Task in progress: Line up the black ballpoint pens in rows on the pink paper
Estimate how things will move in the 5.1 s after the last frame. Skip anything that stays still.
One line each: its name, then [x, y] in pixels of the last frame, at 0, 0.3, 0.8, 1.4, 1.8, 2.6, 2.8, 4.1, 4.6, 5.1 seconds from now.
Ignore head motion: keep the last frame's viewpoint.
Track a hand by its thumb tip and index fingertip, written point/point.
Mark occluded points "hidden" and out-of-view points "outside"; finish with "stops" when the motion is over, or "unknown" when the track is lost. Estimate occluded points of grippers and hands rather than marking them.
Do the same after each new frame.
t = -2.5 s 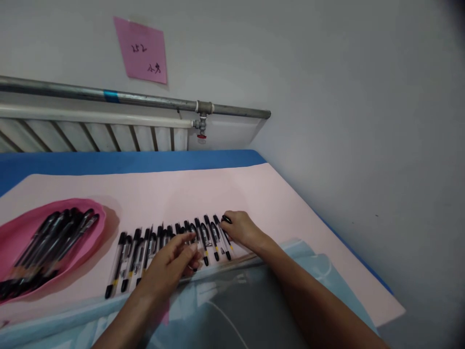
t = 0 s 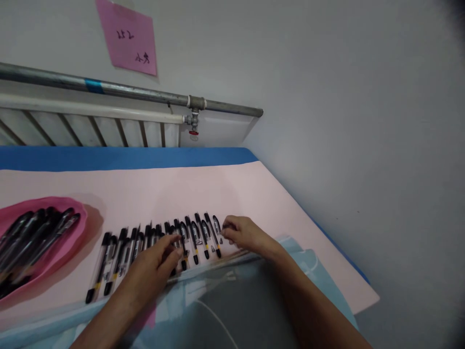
black ballpoint pen with clear barrel: hidden hidden hidden hidden [24, 228] [186, 251] [188, 253] [186, 256] [186, 256] [184, 270]
black and clear pen cap: hidden hidden hidden hidden [37, 213] [233, 208] [213, 226] stops
left hand: [185, 248]/[185, 236] [184, 248]/[183, 237] [166, 235]/[169, 230] [28, 237]/[20, 233] [31, 225]/[25, 229] [199, 242]/[195, 251] [198, 243]/[194, 256] [200, 246]/[194, 258] [196, 245]/[192, 259] [198, 245]/[191, 262]
right hand: [225, 232]/[223, 234] [223, 228]/[215, 227] [223, 226]/[217, 225] [220, 222]/[217, 223] [219, 222]/[216, 222] [226, 208]/[224, 210] [201, 229]/[205, 233] [199, 232]/[201, 233] [199, 230]/[196, 230] [198, 231]/[201, 233]

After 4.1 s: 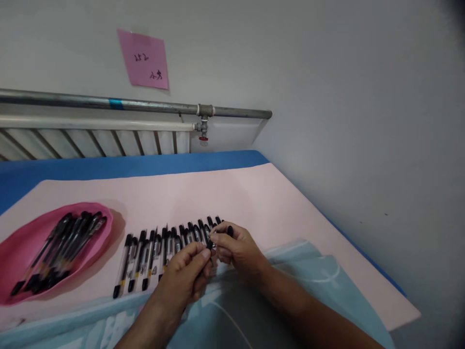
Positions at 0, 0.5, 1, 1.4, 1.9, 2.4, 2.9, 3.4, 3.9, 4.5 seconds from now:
black ballpoint pen with clear barrel: [201, 258] [200, 257] [199, 270] [192, 280] [191, 278] [183, 274] [193, 270] [225, 247] [237, 233] [231, 232]
black and clear pen cap: [230, 232] [231, 231] [228, 231] [230, 230] [228, 230] [246, 222] [221, 234] [240, 217] [241, 213] [242, 217]
thin black ink refill: hidden hidden hidden hidden [210, 240] [223, 241] [200, 273] [225, 252] [242, 238] [235, 234]
left hand: [214, 248]/[208, 260] [210, 247]/[207, 261] [212, 247]/[206, 263] [208, 250]/[210, 259] [207, 249]/[208, 257] [200, 245]/[199, 251] [209, 249]/[205, 234] [210, 248]/[204, 235] [206, 247]/[204, 239] [206, 248]/[206, 244]
right hand: [213, 235]/[215, 236] [213, 232]/[210, 233] [211, 234]/[215, 236] [217, 232]/[215, 231] [213, 239]/[215, 237] [235, 212]/[239, 216] [205, 236]/[208, 236] [225, 220]/[231, 220] [231, 215]/[235, 218] [237, 218]/[237, 222]

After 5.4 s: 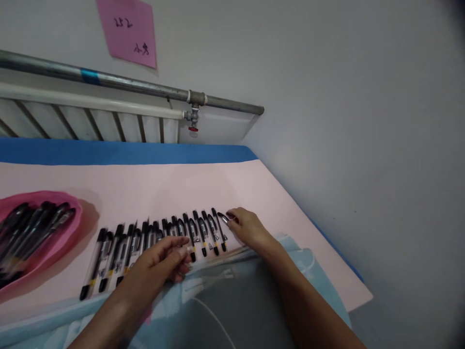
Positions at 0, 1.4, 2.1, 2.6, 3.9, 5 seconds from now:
black ballpoint pen with clear barrel: hidden [12, 229] [188, 251] [186, 250] [178, 267] [179, 268]
left hand: [187, 244]/[190, 241] [41, 222]/[42, 224] [197, 244]/[199, 242] [197, 243]/[197, 248] [194, 243]/[191, 253] [191, 240]/[189, 231]
right hand: [229, 221]/[225, 216] [224, 213]/[221, 212] [203, 225]/[195, 231] [195, 231]/[197, 233] [196, 235]/[193, 234] [190, 228]/[188, 229]

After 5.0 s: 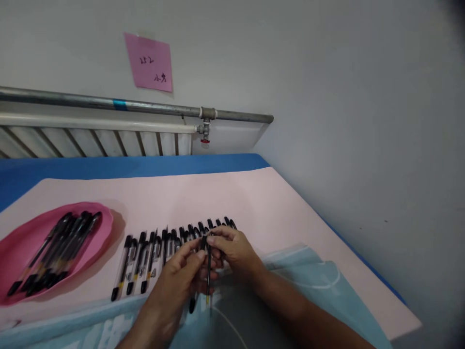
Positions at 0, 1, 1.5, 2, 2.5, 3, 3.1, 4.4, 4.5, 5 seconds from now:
black ballpoint pen with clear barrel: [198, 275] [233, 245] [250, 231] [247, 233] stops
black and clear pen cap: hidden [241, 233] [252, 221] hidden hidden hidden hidden [251, 223] [250, 223] [243, 225]
thin black ink refill: [209, 273] [229, 246] [238, 240] [244, 235] stops
left hand: [208, 248]/[206, 239] [207, 248]/[200, 237] [203, 248]/[198, 240] [201, 249]/[198, 241] [201, 249]/[199, 243] [201, 252]/[202, 246] stops
right hand: [207, 237]/[205, 238] [230, 218]/[228, 221] [239, 213]/[239, 215] [240, 220]/[240, 221] [245, 218]/[244, 221] [245, 223]/[238, 221] [246, 223]/[240, 224] [252, 229]/[247, 220] [253, 229]/[247, 223] [250, 231]/[242, 229]

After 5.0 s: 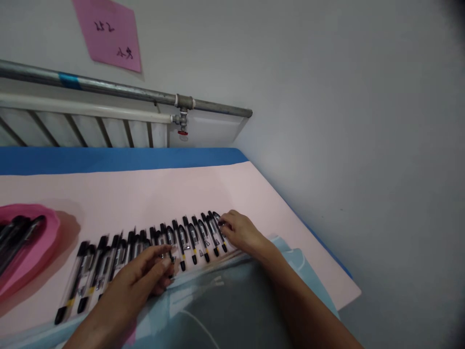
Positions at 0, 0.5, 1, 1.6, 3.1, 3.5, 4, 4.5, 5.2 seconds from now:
black ballpoint pen with clear barrel: hidden hidden outside [33, 226] [173, 268] [176, 266] [169, 270] [165, 277] [167, 284]
black and clear pen cap: hidden hidden outside [37, 195] hidden hidden [226, 242] [226, 244] [225, 248]
left hand: [171, 255]/[173, 248] [153, 245]/[154, 237] [12, 240]/[5, 239] [42, 220]/[48, 221] [184, 258]/[185, 259] [184, 258]/[182, 260] [178, 258]/[178, 255] [179, 255]/[178, 260] [182, 262]/[179, 273]
right hand: [225, 226]/[218, 225] [228, 220]/[223, 222] [222, 218]/[221, 218] [218, 213]/[217, 213] [190, 234]/[190, 242] [193, 234]/[191, 235] [213, 248]/[210, 252] [219, 261]/[216, 269] [208, 228]/[209, 225]

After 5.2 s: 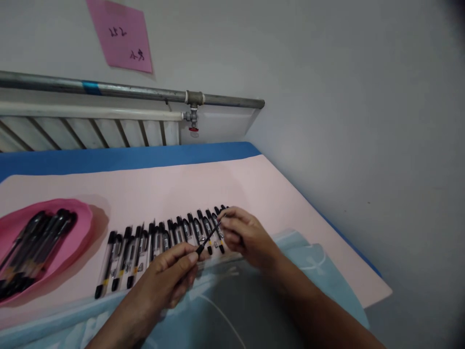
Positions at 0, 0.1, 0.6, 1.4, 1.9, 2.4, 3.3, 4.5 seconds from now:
black ballpoint pen with clear barrel: [187, 270] [186, 270] [185, 274] [240, 221] stops
black and clear pen cap: [241, 239] [249, 219] [253, 216] [258, 211] [257, 210] [255, 209] [248, 214] [240, 217]
thin black ink refill: [211, 235] [221, 221] [199, 251] [242, 221] stops
left hand: [200, 251]/[198, 262] [199, 249]/[196, 259] [197, 246]/[201, 246] [195, 245]/[192, 232] [192, 248]/[189, 236] [192, 247]/[191, 238] [193, 248]/[191, 239] [33, 231]/[25, 230]
right hand: [223, 219]/[224, 217] [237, 205]/[240, 204] [200, 239]/[201, 240] [244, 201]/[247, 203] [235, 202]/[239, 204] [250, 212]/[246, 213] [252, 214]/[244, 202] [244, 207]/[245, 206]

